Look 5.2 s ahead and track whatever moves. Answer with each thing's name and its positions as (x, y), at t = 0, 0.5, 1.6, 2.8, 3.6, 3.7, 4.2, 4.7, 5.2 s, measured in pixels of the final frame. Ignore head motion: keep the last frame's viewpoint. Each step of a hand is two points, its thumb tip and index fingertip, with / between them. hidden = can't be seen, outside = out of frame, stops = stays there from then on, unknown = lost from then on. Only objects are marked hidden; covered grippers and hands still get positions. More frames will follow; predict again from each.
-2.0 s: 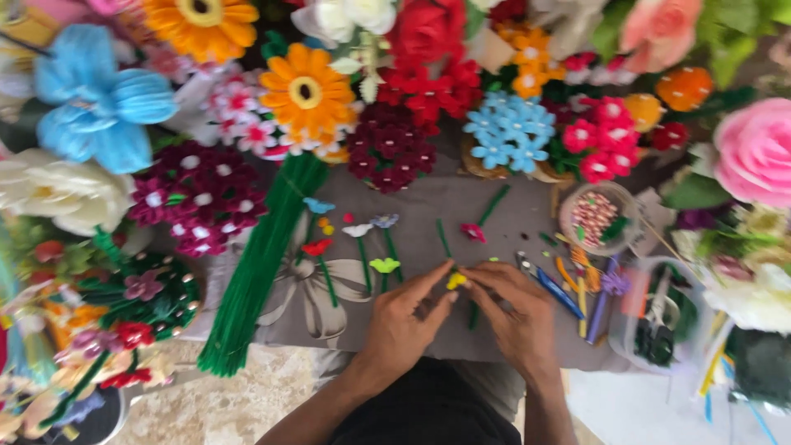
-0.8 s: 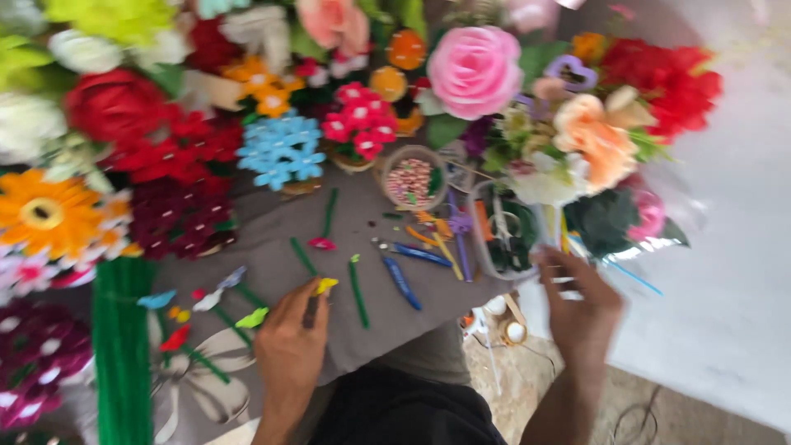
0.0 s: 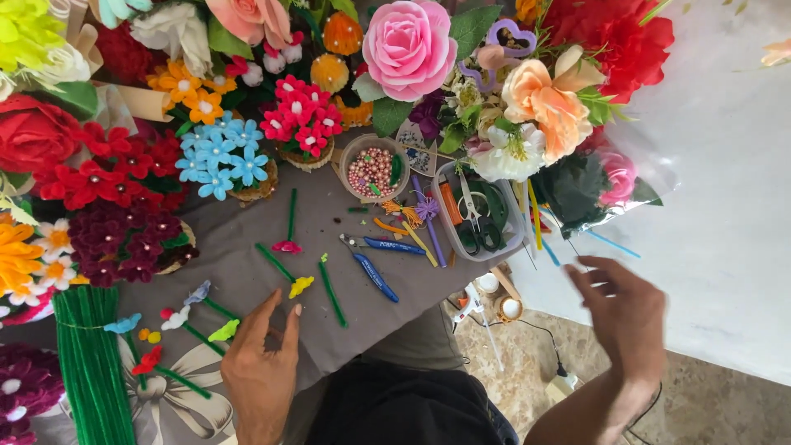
light blue pipe cleaner: (548, 250) (552, 231) (554, 211) (575, 208) (471, 321) (388, 336) (278, 299) (262, 350) (271, 373)
left hand: (296, 314)/(278, 295) (297, 320)/(281, 299) (300, 318)/(285, 301) (357, 321)/(346, 299) (407, 350)/(394, 310) (394, 346)/(391, 305) (266, 313)/(290, 302) (268, 313)/(282, 290) (271, 309)/(277, 292)
right hand: (568, 276)/(578, 258) (573, 256)/(573, 257) (586, 230)/(588, 226) (634, 224)/(630, 227) (554, 337)/(556, 336) (434, 326)/(448, 333) (301, 290)/(297, 279) (282, 300)/(283, 291) (280, 284)/(284, 285)

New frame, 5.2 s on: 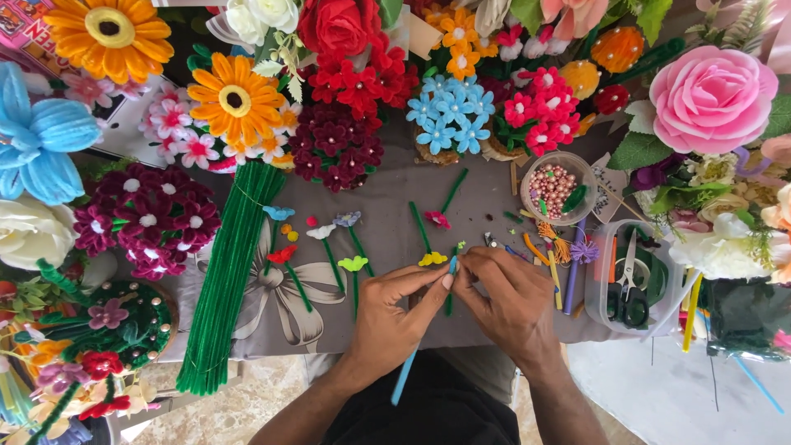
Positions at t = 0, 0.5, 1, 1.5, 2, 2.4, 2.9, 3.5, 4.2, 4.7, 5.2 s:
light blue pipe cleaner: (418, 336) (408, 299) (407, 305) (432, 327) (380, 341) (345, 369) (420, 331) (421, 332) (423, 333) (388, 342) (402, 322)
left hand: (450, 282)/(457, 268) (438, 282)/(452, 279) (435, 292)/(447, 289) (440, 277)/(442, 274) (432, 293)/(433, 293) (431, 292)/(437, 292) (432, 271)/(434, 269) (431, 287)/(437, 288) (435, 273)/(437, 269) (432, 296)/(433, 294) (431, 270)/(435, 267)
right hand: (459, 261)/(465, 265) (460, 275)/(450, 279) (454, 294)/(459, 300) (445, 267)/(445, 270) (451, 284)/(446, 284) (448, 288)/(449, 293) (441, 264)/(437, 266) (446, 287)/(445, 294) (443, 265)/(438, 267) (444, 291)/(443, 295) (440, 263)/(438, 270)

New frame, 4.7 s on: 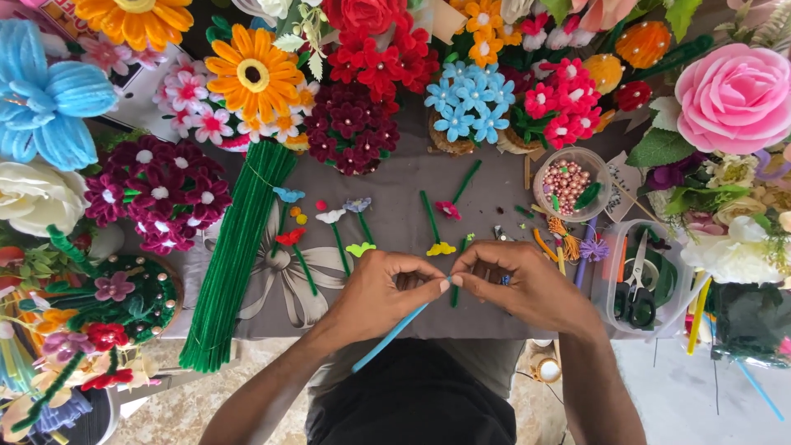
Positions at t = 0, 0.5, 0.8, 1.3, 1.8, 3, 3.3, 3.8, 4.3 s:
light blue pipe cleaner: (398, 329) (412, 310) (407, 306) (375, 326) (436, 304) (445, 307) (435, 309) (424, 314) (417, 322)
left hand: (444, 285)/(445, 284) (444, 260)/(448, 257) (441, 250)/(441, 247) (443, 270)/(447, 267) (450, 253)/(450, 250) (450, 261)/(451, 258) (457, 254)/(455, 251) (452, 266)/(449, 264) (451, 270)/(450, 271)
right hand: (457, 280)/(455, 284) (453, 253)/(450, 261) (455, 243)/(449, 249) (458, 262)/(456, 268) (457, 246)/(451, 252) (457, 251)/(455, 255) (456, 247)/(453, 253) (458, 258)/(451, 260) (456, 267)/(451, 265)

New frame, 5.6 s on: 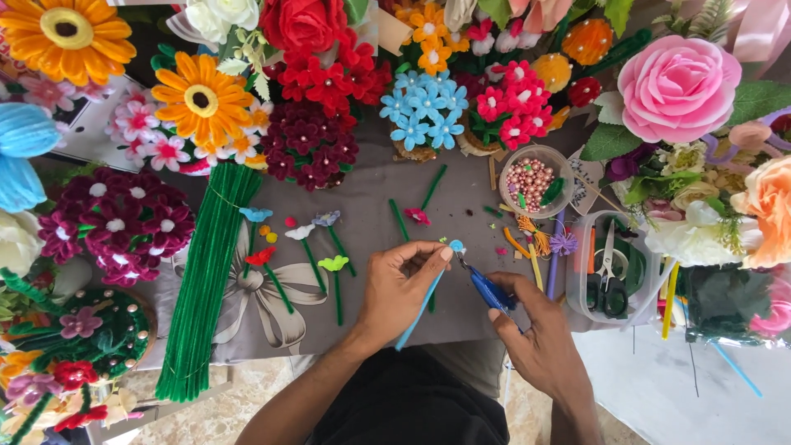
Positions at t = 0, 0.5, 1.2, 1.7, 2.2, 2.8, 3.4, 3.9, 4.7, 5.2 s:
light blue pipe cleaner: (424, 300) (428, 304) (400, 346) (401, 350) (448, 313) (562, 315) (702, 300) (665, 305) stops
blue-handled wire cutters: (487, 287) (494, 291) (508, 300) (501, 289) (488, 282) (517, 282) stops
small light blue pipe-cleaner coil: (456, 246) (463, 251) (470, 263) (463, 249) (463, 249) (463, 249) (463, 249) (463, 249) (443, 260) (442, 267)
left hand: (449, 252)/(454, 255) (455, 256)/(459, 259) (465, 265)/(467, 269) (458, 265)/(459, 268) (445, 262)/(448, 267) (512, 276)/(519, 282) (478, 309)/(480, 306) (440, 298)/(442, 295) (441, 270)/(443, 261) (435, 268)/(437, 270)
right hand: (496, 311)/(488, 283) (494, 305)/(492, 288) (495, 305)/(494, 304) (486, 298)/(501, 279) (477, 297)/(502, 259) (540, 355)/(521, 351) (686, 307)/(703, 305) (490, 267)/(492, 257) (448, 262)/(447, 260) (445, 270)/(443, 268)

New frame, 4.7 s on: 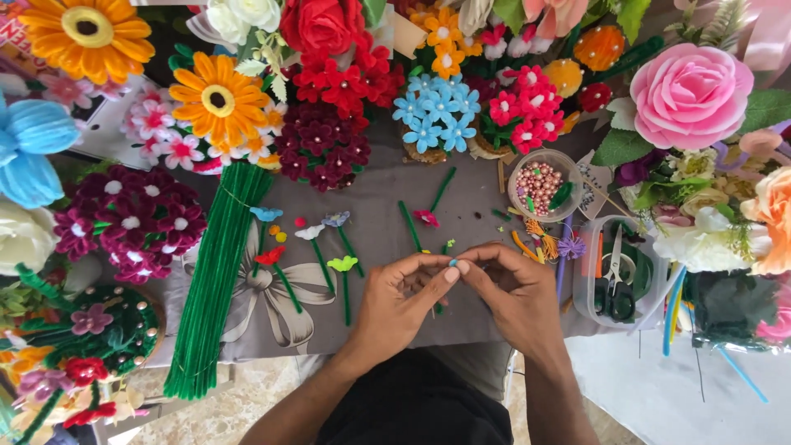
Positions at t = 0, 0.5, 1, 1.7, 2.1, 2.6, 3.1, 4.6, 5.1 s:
yellow pipe-cleaner flower with green stem: (421, 250) (421, 250) (421, 250) (421, 250) (421, 250) (421, 250) (421, 250) (424, 256) (431, 267)
small light blue pipe-cleaner coil: (452, 263) (451, 270) (458, 268) (458, 263) (455, 265) (460, 261) (464, 262) (454, 293) (441, 287)
left hand: (453, 273)/(454, 264) (447, 272)/(449, 273) (455, 266)/(457, 273) (454, 260)/(460, 269) (451, 260)/(455, 265) (455, 257)/(461, 263) (467, 260)/(470, 270) (430, 277)/(422, 252) (426, 279)/(434, 258)
right hand: (460, 265)/(459, 263) (457, 274)/(455, 271) (465, 277)/(462, 260) (462, 274)/(466, 261) (459, 275)/(461, 262) (465, 277)/(466, 259) (467, 275)/(463, 282) (458, 300)/(458, 298) (449, 296)/(449, 294)

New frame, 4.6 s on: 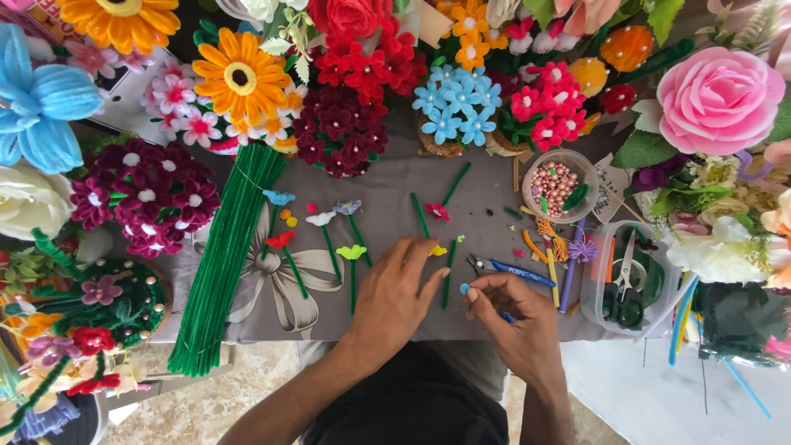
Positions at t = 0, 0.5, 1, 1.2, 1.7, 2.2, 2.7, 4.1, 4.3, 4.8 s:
yellow pipe-cleaner flower with green stem: (436, 250) (447, 265) (449, 271) (450, 271) (446, 274) (444, 283) (440, 283) (412, 263) (412, 261) (408, 257)
small light blue pipe-cleaner coil: (465, 288) (456, 282) (450, 274) (451, 270) (447, 272) (446, 279) (440, 279) hidden hidden hidden
left hand: (443, 269)/(437, 244) (440, 270)/(449, 250) (444, 277)/(456, 258) (445, 277)/(455, 258) (446, 273)/(448, 260) (437, 267)/(449, 264) (433, 275)/(442, 261) (417, 269)/(412, 245) (414, 266)/(411, 242) (408, 262)/(408, 243)
right hand: (471, 294)/(470, 292) (463, 288)/(463, 287) (455, 281)/(456, 275) (460, 275)/(466, 265) (458, 282)/(465, 263) (458, 279)/(457, 270) (458, 277)/(446, 271) (470, 244)/(473, 241) (533, 257)/(538, 252) (460, 285)/(470, 283)

